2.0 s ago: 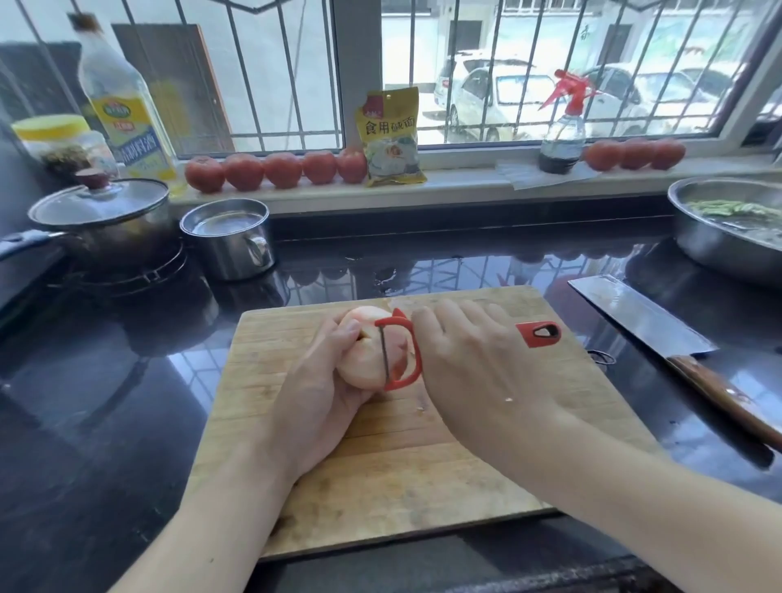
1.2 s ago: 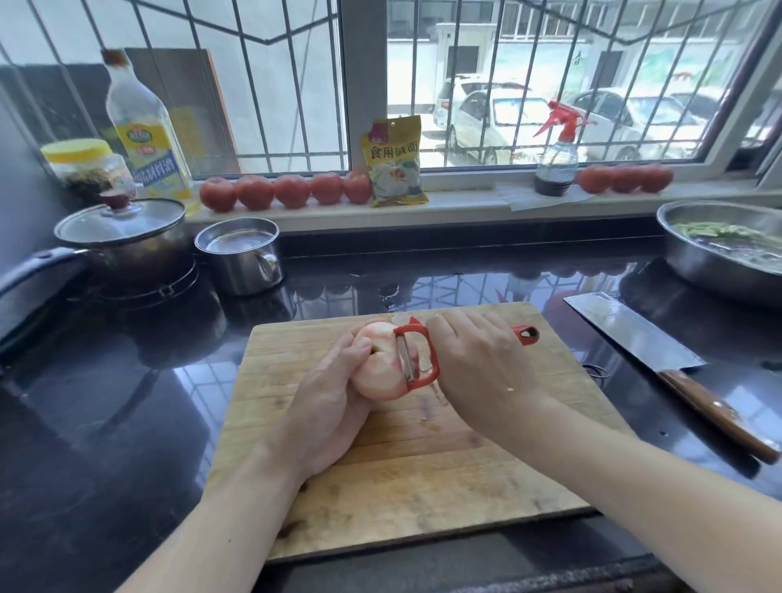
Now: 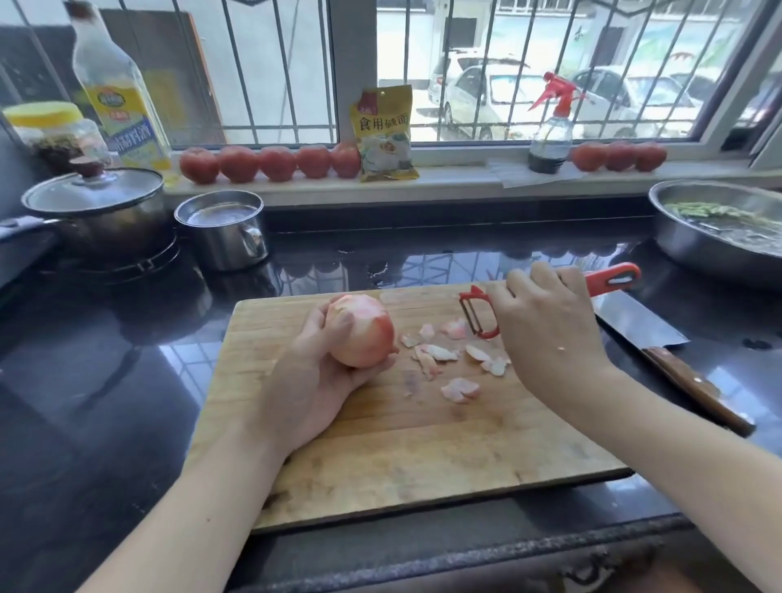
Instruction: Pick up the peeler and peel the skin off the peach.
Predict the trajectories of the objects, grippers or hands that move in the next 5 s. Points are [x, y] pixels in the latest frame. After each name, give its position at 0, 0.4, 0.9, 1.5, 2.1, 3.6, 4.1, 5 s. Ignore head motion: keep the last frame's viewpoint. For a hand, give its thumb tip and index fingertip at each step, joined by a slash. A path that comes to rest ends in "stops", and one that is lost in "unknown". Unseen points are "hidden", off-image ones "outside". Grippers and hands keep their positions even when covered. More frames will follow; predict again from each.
pink peach: [360, 331] [362, 334] [368, 345] [373, 339] [375, 343] [386, 349] [383, 348] [376, 341]
red peeler: [544, 296] [473, 325] [493, 300] [540, 280] [466, 312] [531, 306] [443, 337] [460, 327]
left hand: [360, 317]/[362, 296] [379, 326]/[373, 302] [382, 338]/[382, 309] [370, 344]/[385, 300] [389, 338]/[389, 303] [401, 360]/[398, 307] [408, 382]/[397, 310] [388, 327]/[386, 312]
right hand: [538, 317]/[508, 307] [452, 330]/[442, 326] [492, 306]/[475, 309] [535, 290]/[514, 288] [458, 333]/[443, 308] [520, 316]/[503, 313] [410, 333]/[407, 331] [458, 310]/[434, 317]

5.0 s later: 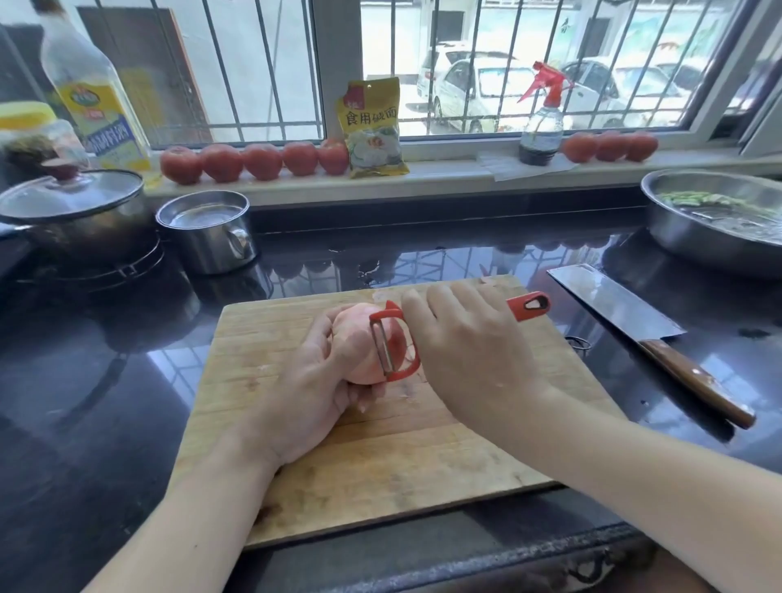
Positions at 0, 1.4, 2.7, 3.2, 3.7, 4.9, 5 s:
pink peach: [368, 344] [371, 340] [358, 348] [364, 344] [350, 345] [352, 333] [353, 335]
red peeler: [455, 326] [515, 316] [441, 320] [511, 304] [439, 320] [489, 305] [458, 321]
left hand: [379, 329]/[378, 313] [374, 336]/[381, 311] [359, 338]/[384, 320] [366, 328]/[376, 318] [344, 326]/[380, 338] [349, 309]/[376, 312] [348, 302]/[381, 313]
right hand: [451, 310]/[427, 317] [507, 333]/[483, 311] [437, 299]/[424, 312] [496, 320]/[480, 307] [438, 311]/[424, 325] [471, 314]/[465, 308] [450, 327]/[429, 318]

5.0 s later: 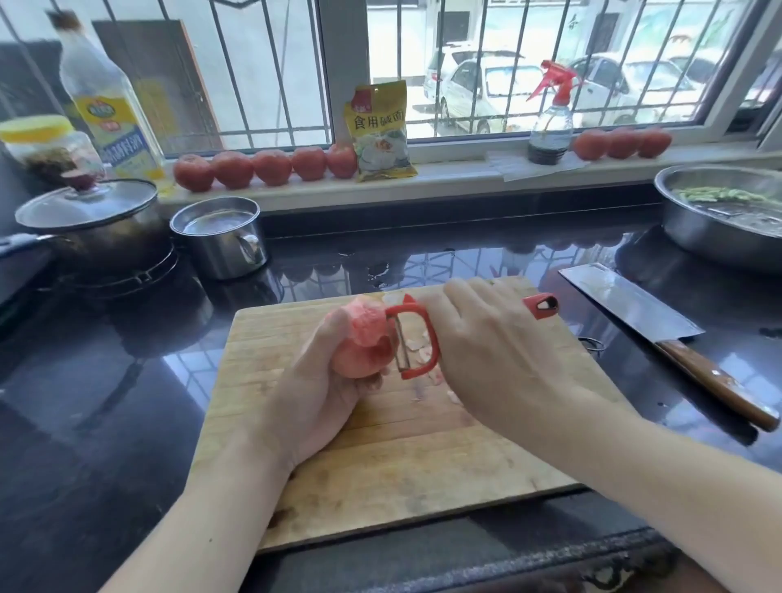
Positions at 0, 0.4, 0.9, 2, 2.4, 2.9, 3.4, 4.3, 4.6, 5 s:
pink peach: [364, 339] [366, 345] [363, 352] [375, 351] [372, 351] [379, 344] [388, 353] [390, 357] [402, 365] [397, 366]
red peeler: [469, 324] [447, 329] [496, 308] [466, 322] [524, 307] [555, 311] [526, 319] [537, 311] [521, 310] [494, 320]
left hand: [359, 306]/[391, 316] [363, 312]/[376, 317] [364, 330]/[382, 321] [367, 313]/[392, 332] [363, 318]/[393, 331] [371, 327]/[390, 317] [407, 382]/[396, 327] [405, 368]/[403, 330] [414, 387]/[406, 338] [413, 379]/[406, 341]
right hand: [461, 330]/[440, 321] [452, 321]/[429, 331] [485, 316]/[471, 315] [466, 323]/[443, 321] [509, 313]/[492, 304] [537, 323]/[506, 300] [503, 322]/[492, 321] [543, 326]/[512, 315] [512, 319]/[491, 313] [497, 325]/[472, 324]

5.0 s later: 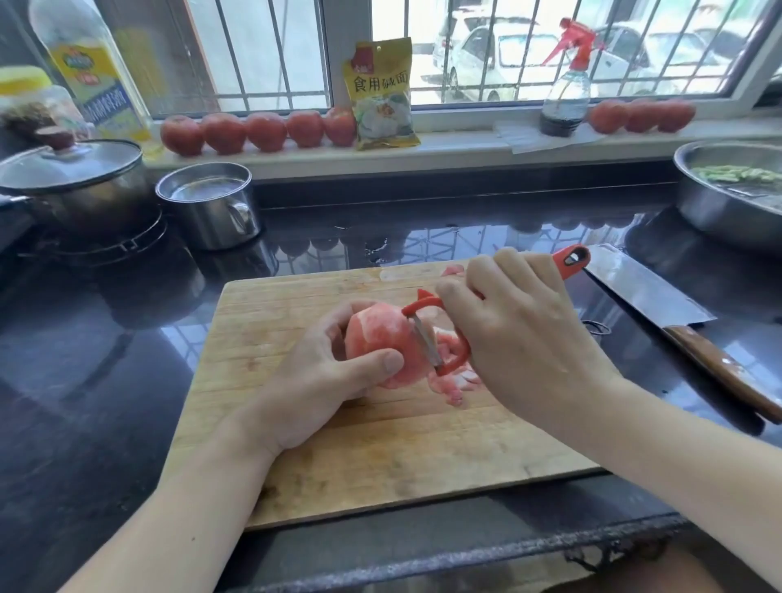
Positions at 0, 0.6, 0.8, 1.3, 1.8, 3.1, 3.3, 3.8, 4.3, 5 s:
pink peach: [389, 345] [393, 349] [393, 347] [399, 342] [382, 334] stops
red peeler: [495, 298] [491, 316] [502, 311] [526, 300] [534, 316] [526, 293] [558, 291] [480, 290] [523, 280] [505, 288]
left hand: [405, 359]/[400, 319] [411, 370]/[403, 323] [411, 369]/[399, 322] [416, 378]/[402, 309] [406, 362]/[388, 303] [393, 383]/[383, 298] [393, 382]/[391, 297] [388, 380]/[388, 295] [362, 391]/[379, 307] [424, 377]/[390, 292]
right hand: [498, 304]/[471, 303] [484, 322]/[461, 319] [500, 312]/[480, 314] [507, 308]/[488, 295] [527, 328]/[505, 319] [521, 298]/[499, 294] [555, 319]/[528, 315] [471, 281]/[441, 283] [523, 290]/[495, 284] [490, 292]/[474, 243]

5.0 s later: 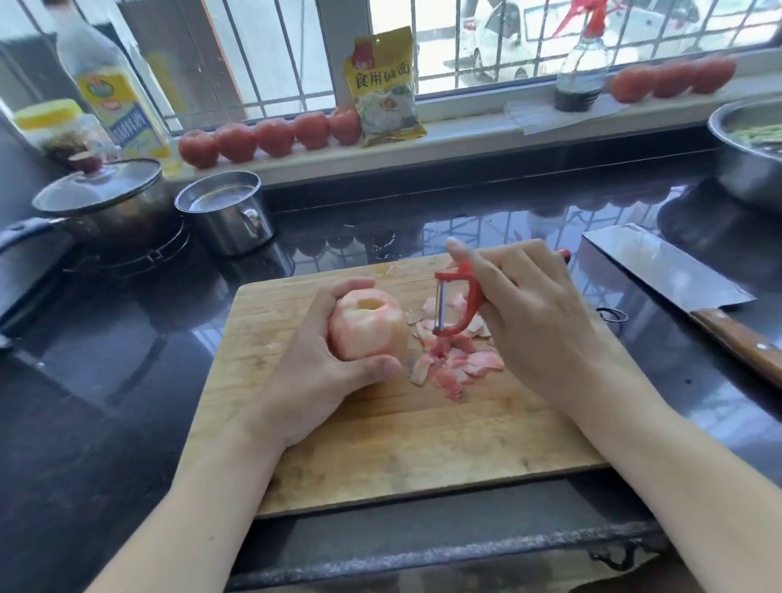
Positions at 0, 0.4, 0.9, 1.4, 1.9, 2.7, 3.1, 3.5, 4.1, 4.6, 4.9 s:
red peeler: [500, 279] [476, 309] [498, 294] [469, 305] [514, 288] [465, 298] [495, 282] [482, 292] [455, 315] [456, 316] [483, 291]
left hand: [411, 373]/[381, 289] [420, 364]/[387, 295] [398, 357]/[369, 285] [408, 363]/[381, 289] [390, 347]/[384, 287] [391, 328]/[383, 290] [381, 322]/[381, 298] [371, 304]/[385, 291] [370, 320]/[369, 279] [374, 303]/[377, 289] [351, 296]/[371, 291]
right hand: [486, 284]/[464, 234] [448, 302]/[424, 259] [478, 300]/[459, 246] [444, 300]/[419, 273] [488, 296]/[463, 258] [434, 298]/[417, 259] [462, 286]/[444, 244] [458, 282]/[434, 257] [439, 306]/[409, 266] [439, 310]/[413, 263] [469, 294]/[460, 258]

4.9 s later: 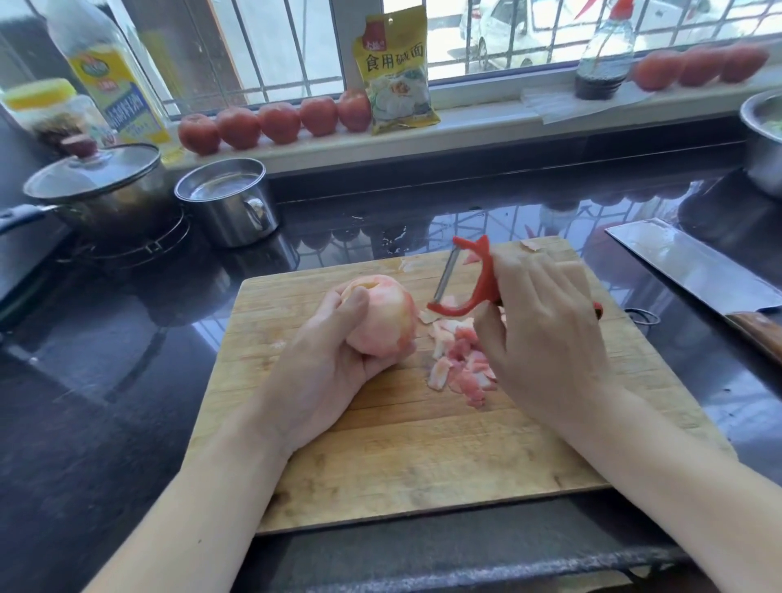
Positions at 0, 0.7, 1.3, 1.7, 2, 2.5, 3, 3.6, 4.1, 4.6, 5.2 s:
pink peach: [378, 317] [382, 329] [373, 316] [378, 323] [389, 323] [382, 326] [386, 330] [371, 324] [377, 315] [382, 324] [367, 320]
red peeler: [511, 290] [491, 302] [517, 282] [484, 300] [487, 296] [503, 285] [481, 300] [506, 290] [489, 292] [486, 293] [521, 281]
left hand: [367, 293]/[387, 288] [397, 312]/[385, 295] [371, 296]/[390, 277] [386, 305]/[383, 280] [392, 306]/[398, 282] [387, 303]/[401, 283] [386, 312]/[398, 283] [369, 317]/[389, 279] [379, 285]/[379, 284] [396, 310]/[381, 289] [346, 271]/[376, 286]
right hand: [495, 293]/[486, 254] [474, 295]/[451, 245] [502, 287]/[488, 254] [472, 297]/[450, 258] [476, 295]/[448, 265] [485, 292]/[460, 257] [464, 297]/[441, 266] [473, 296]/[458, 260] [473, 293]/[450, 261] [477, 295]/[449, 260] [494, 280]/[478, 247]

